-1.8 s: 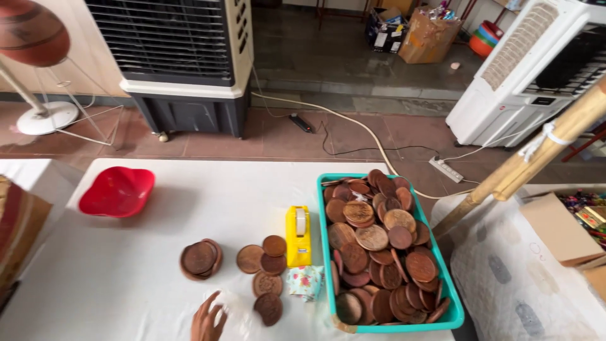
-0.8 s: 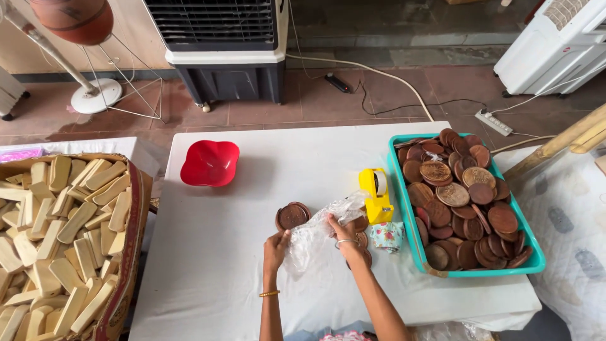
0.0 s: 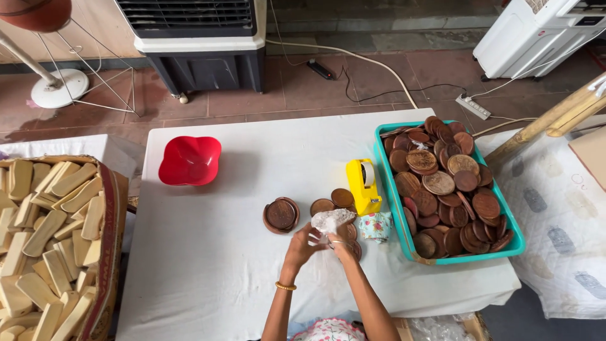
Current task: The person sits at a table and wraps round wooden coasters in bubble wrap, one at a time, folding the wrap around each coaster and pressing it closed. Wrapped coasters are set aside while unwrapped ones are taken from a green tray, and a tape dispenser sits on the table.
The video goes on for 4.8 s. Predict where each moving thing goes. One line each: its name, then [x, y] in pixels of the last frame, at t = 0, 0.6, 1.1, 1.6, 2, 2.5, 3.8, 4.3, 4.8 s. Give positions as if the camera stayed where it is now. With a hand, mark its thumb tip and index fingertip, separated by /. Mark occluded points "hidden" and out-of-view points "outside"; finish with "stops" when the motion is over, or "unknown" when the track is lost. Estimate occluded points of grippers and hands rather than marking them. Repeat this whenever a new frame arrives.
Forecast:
clear plastic wrap sheet: [329, 225] [318, 230] [336, 242] [320, 256] [323, 254] [301, 242] [284, 246] [279, 262] [272, 268]
left hand: [328, 246]/[318, 230] [289, 226]/[292, 227] [308, 233]/[300, 228] [303, 242]/[310, 240] [271, 240]/[272, 242] [298, 256]/[287, 246] [265, 231]/[266, 230] [238, 241]/[242, 241] [265, 238]/[267, 238]
right hand: [328, 229]/[334, 223] [333, 210]/[332, 208] [340, 211]/[340, 209] [327, 228]/[329, 222] [328, 225]/[326, 229] [306, 236]/[306, 232] [283, 240]/[299, 218] [299, 247]/[307, 241] [284, 246]/[289, 231]

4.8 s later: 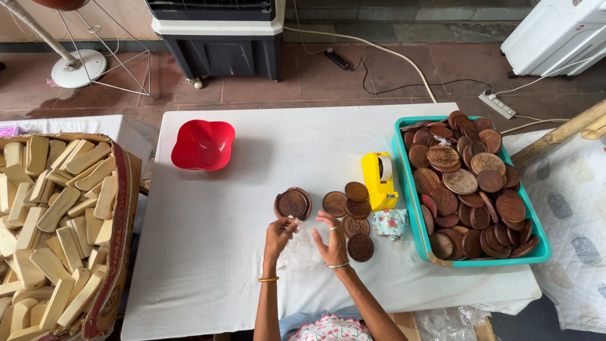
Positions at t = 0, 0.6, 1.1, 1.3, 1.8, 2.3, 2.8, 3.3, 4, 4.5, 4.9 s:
clear plastic wrap sheet: [301, 251] [312, 250] [314, 256] [314, 256] [314, 254] [307, 245] [288, 255] [288, 254] [309, 254] [316, 237] [321, 231]
left hand: [295, 222]/[297, 222] [313, 228]/[309, 216] [327, 230]/[315, 221] [318, 223]/[315, 221] [320, 223]/[317, 223] [290, 217]/[290, 210] [289, 216]/[286, 214] [290, 217]/[290, 217] [298, 225]/[301, 226] [306, 235]/[292, 207] [311, 242]/[299, 218]
right hand: [317, 229]/[322, 214] [326, 222]/[323, 222] [330, 221]/[324, 220] [329, 221]/[325, 220] [331, 220]/[331, 219] [364, 218]/[367, 219] [405, 247]/[407, 247] [372, 262]/[387, 247] [318, 227]/[307, 199] [321, 217]/[326, 222] [327, 213]/[330, 220]

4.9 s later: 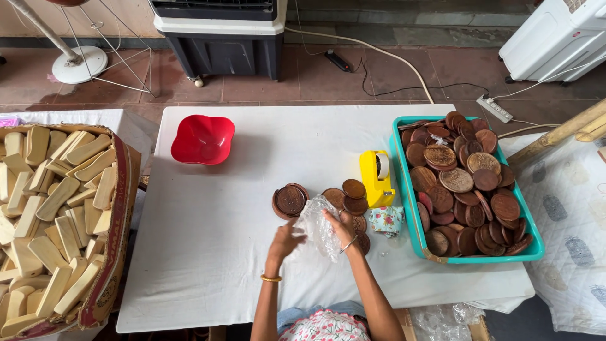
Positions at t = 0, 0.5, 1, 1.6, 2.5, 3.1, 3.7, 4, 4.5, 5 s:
clear plastic wrap sheet: [318, 229] [306, 239] [303, 242] [305, 230] [306, 252] [308, 270] [269, 283] [273, 284] [278, 284] [261, 285]
left hand: [308, 240]/[297, 217] [271, 223]/[262, 223] [257, 223]/[256, 220] [254, 212]/[250, 235] [261, 248]/[246, 236] [316, 225]/[315, 223] [303, 217]/[303, 219] [302, 216]/[302, 223] [309, 219]/[304, 221] [290, 219]/[285, 225]
right hand: [325, 211]/[328, 218] [343, 217]/[352, 213] [349, 215]/[350, 212] [359, 204]/[363, 212] [343, 216]/[343, 213] [315, 242]/[314, 228] [309, 241]/[312, 221] [315, 234]/[314, 226] [321, 233]/[319, 231] [386, 248]/[389, 243]

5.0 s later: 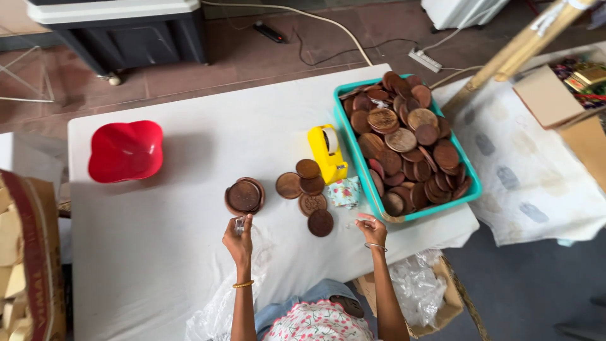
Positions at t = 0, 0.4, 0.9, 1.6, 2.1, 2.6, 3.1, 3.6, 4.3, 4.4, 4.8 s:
clear plastic wrap sheet: [232, 289] [244, 286] [241, 287] [243, 290] [246, 284] [247, 279] [254, 269] [264, 259] [274, 251] [276, 250] [276, 245]
left hand: [251, 216]/[247, 222] [262, 216]/[259, 223] [261, 217]/[259, 223] [261, 219]/[259, 225] [264, 216]/[265, 219] [261, 221]/[257, 218] [248, 216]/[251, 217] [241, 218]/[241, 220] [256, 216]/[259, 221] [257, 216]/[260, 222] [239, 217]/[244, 218]
right hand: [353, 223]/[355, 218] [356, 228]/[360, 222] [358, 226]/[366, 218] [353, 225]/[355, 220] [349, 216]/[363, 208] [274, 243]/[270, 222] [269, 251]/[266, 227] [280, 222]/[277, 226] [291, 210]/[288, 218] [293, 209]/[289, 216] [285, 228]/[287, 204]

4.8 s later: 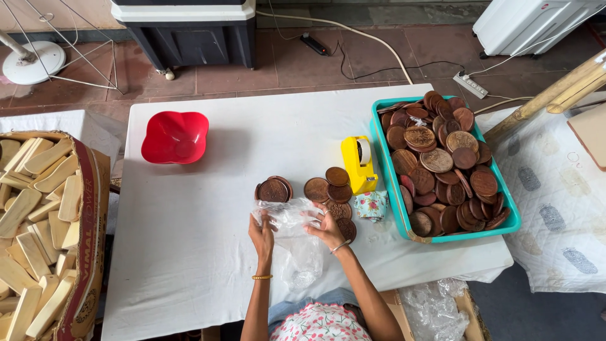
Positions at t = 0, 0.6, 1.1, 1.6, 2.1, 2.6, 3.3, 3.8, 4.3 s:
clear plastic wrap sheet: [296, 242] [307, 240] [317, 238] [295, 239] [312, 244] [316, 247] [317, 258] [307, 254] [307, 257]
left hand: [265, 210]/[269, 211] [275, 214]/[258, 195] [294, 222]/[292, 217] [269, 209]/[269, 208] [293, 217]/[291, 218] [293, 214]/[297, 228] [290, 213]/[291, 228] [277, 217]/[281, 225] [270, 219]/[275, 220]
right hand: [307, 226]/[312, 204] [314, 220]/[315, 211] [308, 227]/[304, 219] [312, 224]/[311, 219] [302, 223]/[309, 209] [312, 217]/[320, 216] [302, 232]/[304, 229] [319, 222]/[323, 220] [320, 221]/[316, 216]

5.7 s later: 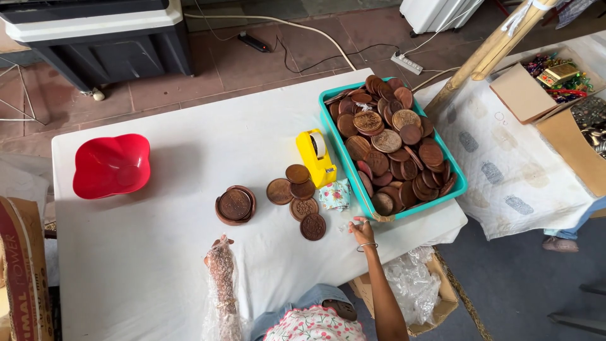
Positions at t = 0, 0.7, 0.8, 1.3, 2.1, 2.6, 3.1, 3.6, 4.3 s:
clear plastic wrap sheet: [223, 294] [239, 278] [252, 270] [271, 228] [269, 256] [265, 253] [272, 251] stops
left hand: [225, 239]/[230, 241] [246, 205]/[252, 210] [245, 200]/[250, 204] [217, 212]/[239, 202] [229, 223]/[236, 219] [230, 225]/[233, 217] [238, 214]/[246, 225] [248, 215]/[252, 224] [248, 217]/[252, 226]
right hand: [348, 222]/[353, 219] [296, 223]/[296, 212] [279, 225]/[270, 218] [260, 210]/[270, 203] [262, 217]/[253, 228] [257, 236]/[260, 233] [267, 220]/[268, 218] [264, 229]/[255, 225] [264, 230]/[262, 228]

